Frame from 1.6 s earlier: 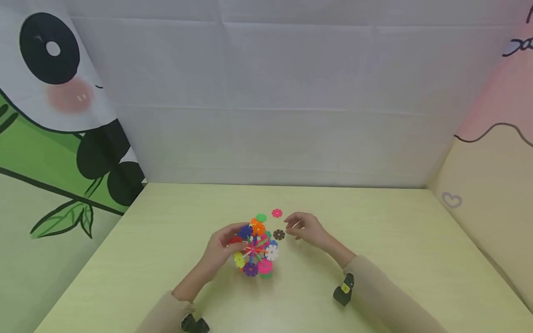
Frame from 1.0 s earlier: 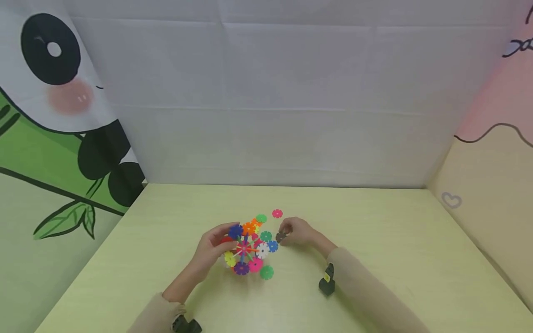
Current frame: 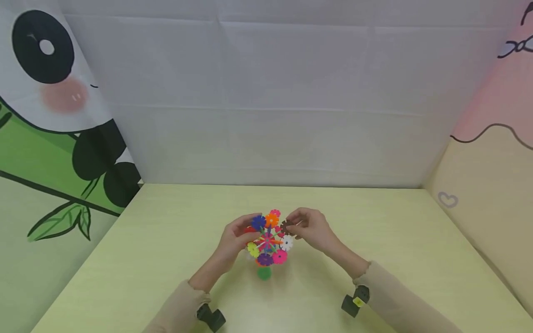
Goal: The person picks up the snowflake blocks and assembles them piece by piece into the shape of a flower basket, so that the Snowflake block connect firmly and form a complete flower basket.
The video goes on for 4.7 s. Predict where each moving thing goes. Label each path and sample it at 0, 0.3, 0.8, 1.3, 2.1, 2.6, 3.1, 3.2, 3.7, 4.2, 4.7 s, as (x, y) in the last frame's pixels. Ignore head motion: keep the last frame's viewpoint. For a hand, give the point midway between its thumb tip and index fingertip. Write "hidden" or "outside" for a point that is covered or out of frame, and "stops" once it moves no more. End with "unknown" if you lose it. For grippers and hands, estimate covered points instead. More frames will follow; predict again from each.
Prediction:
multicolored snowflake block basket body: (269, 240) (270, 241) (271, 245) (272, 250) (275, 246) (273, 241) (279, 236) (278, 235) (280, 234) (285, 232) (303, 227)
brown snowflake block: (284, 228) (284, 228) (284, 228) (282, 230) (285, 228) (282, 222) (284, 219) (283, 219) (284, 217) (288, 215) (303, 211)
left hand: (253, 223) (255, 223) (263, 223) (266, 237) (267, 232) (264, 226) (266, 230) (266, 230) (266, 230) (273, 230) (289, 224)
right hand: (279, 226) (279, 227) (276, 226) (276, 227) (278, 227) (277, 224) (281, 234) (281, 233) (285, 233) (292, 231) (311, 224)

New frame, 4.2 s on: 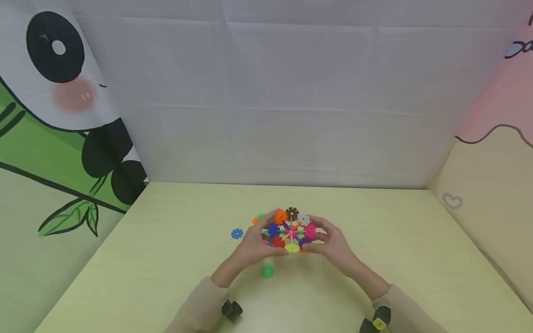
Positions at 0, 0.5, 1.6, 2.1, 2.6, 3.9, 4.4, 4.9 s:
multicolored snowflake block basket body: (290, 231) (307, 227) (336, 226) stops
brown snowflake block: (292, 214) (307, 210) (333, 210) stops
light green snowflake block: (267, 271) (267, 271) (267, 271) (267, 271) (267, 271) (258, 260) (255, 256) (259, 247)
left hand: (277, 229) (293, 223) (320, 220) (304, 223) (261, 254) (252, 260) (246, 256) (250, 250)
right hand: (296, 230) (315, 224) (346, 221) (348, 218) (328, 223) (273, 241) (265, 246) (270, 245)

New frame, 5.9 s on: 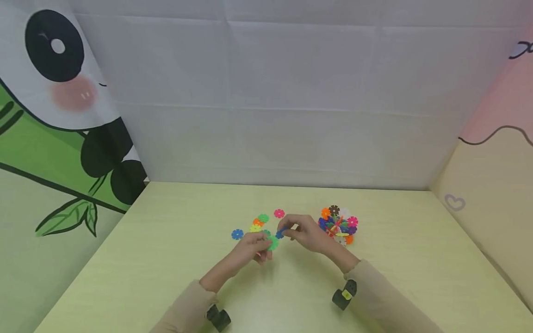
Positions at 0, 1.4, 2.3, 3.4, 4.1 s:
light green snowflake block: (272, 243) (261, 256) (266, 256) (276, 257) (261, 263)
blue snowflake block: (279, 235) hidden (268, 245) (279, 247) (262, 254)
teal green snowflake block: (266, 233) (266, 233) (273, 230) (281, 237) (265, 241)
left hand: (264, 246) (253, 258) (257, 259) (269, 259) (253, 267)
right hand: (273, 233) (263, 230) (268, 227) (273, 233) (270, 211)

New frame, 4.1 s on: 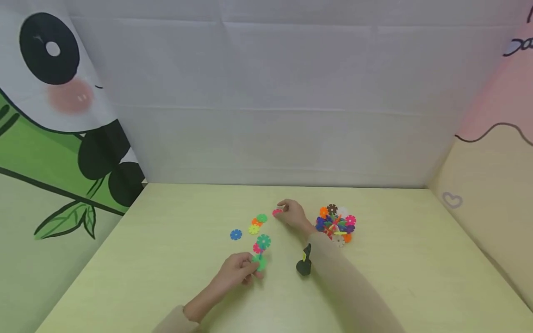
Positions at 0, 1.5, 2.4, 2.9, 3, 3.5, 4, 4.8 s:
light green snowflake block: (260, 263) (269, 258) (269, 255) (260, 249) (259, 249) (260, 255) (263, 257) (262, 261)
blue snowflake block: (261, 253) (270, 248) (271, 243) (268, 243) (267, 243) (264, 243) (264, 247) (265, 252)
teal green snowflake block: (263, 241) (272, 236) (274, 234) (271, 232) (270, 231) (269, 235) (269, 239) (269, 239)
reddish pink snowflake block: (277, 213) (282, 229) (283, 229) (280, 229) (280, 228) (277, 230) (277, 234) (277, 235)
left hand: (252, 266) (259, 262) (262, 249) (265, 233) (263, 231) (262, 233) (262, 237) (263, 239)
right hand: (269, 211) (275, 227) (277, 226) (274, 227) (273, 227) (271, 229) (270, 233) (270, 234)

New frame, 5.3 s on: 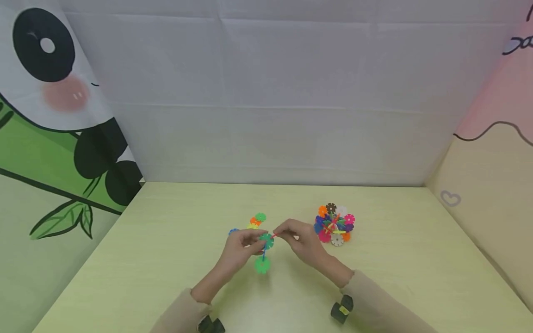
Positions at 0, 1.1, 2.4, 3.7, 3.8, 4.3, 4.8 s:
light green snowflake block: (263, 265) (241, 262) (252, 261) (222, 260) (216, 261) (216, 265) (238, 263)
blue snowflake block: (264, 254) (242, 251) (255, 248) (222, 250) (215, 251) (217, 254) (239, 250)
teal green snowflake block: (266, 241) (244, 239) (259, 238) (223, 238) (216, 239) (218, 242) (241, 238)
reddish pink snowflake block: (274, 236) (253, 231) (268, 230) (231, 230) (224, 231) (226, 235) (248, 231)
pink snowflake block: (259, 247) (259, 247) (279, 224) (239, 223) (232, 224) (233, 228) (257, 223)
yellow snowflake block: (253, 227) (253, 227) (253, 227) (253, 227) (253, 227) (254, 228) (272, 225)
left hand: (260, 237) (237, 235) (252, 233) (218, 234) (211, 235) (211, 239) (233, 235)
right hand: (268, 234) (259, 231) (272, 221) (252, 220) (248, 222) (247, 227) (265, 222)

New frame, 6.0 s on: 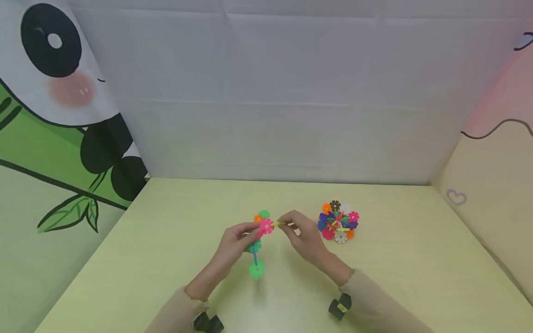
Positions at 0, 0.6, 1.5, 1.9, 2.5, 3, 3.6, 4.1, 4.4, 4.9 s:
light green snowflake block: (257, 270) (260, 271) (258, 273) (259, 276) (261, 278) (260, 280) (238, 275) (230, 277) (234, 276) (249, 273)
blue snowflake block: (255, 258) (258, 260) (255, 261) (256, 264) (258, 266) (257, 268) (234, 265) (227, 265) (231, 265) (245, 262)
teal green snowflake block: (255, 245) (257, 247) (252, 249) (253, 252) (255, 253) (254, 254) (231, 252) (224, 253) (228, 253) (243, 250)
reddish pink snowflake block: (261, 233) (261, 237) (257, 238) (259, 241) (260, 242) (259, 244) (235, 241) (229, 242) (233, 242) (248, 239)
pink snowflake block: (266, 227) (268, 227) (263, 228) (265, 231) (266, 233) (264, 235) (241, 231) (235, 233) (239, 233) (253, 229)
yellow snowflake block: (278, 224) (280, 225) (277, 227) (276, 228) (276, 229) (275, 231) (252, 227) (247, 229) (251, 230) (266, 226)
light green snowflake block: (264, 215) (264, 215) (264, 215) (264, 215) (264, 215) (264, 215) (264, 215) (263, 213) (266, 216) (281, 222)
left hand: (254, 229) (257, 229) (252, 231) (254, 233) (255, 233) (253, 235) (231, 232) (225, 234) (228, 234) (243, 231)
right hand: (271, 224) (271, 225) (270, 225) (268, 228) (267, 230) (268, 230) (263, 214) (257, 212) (260, 216) (277, 220)

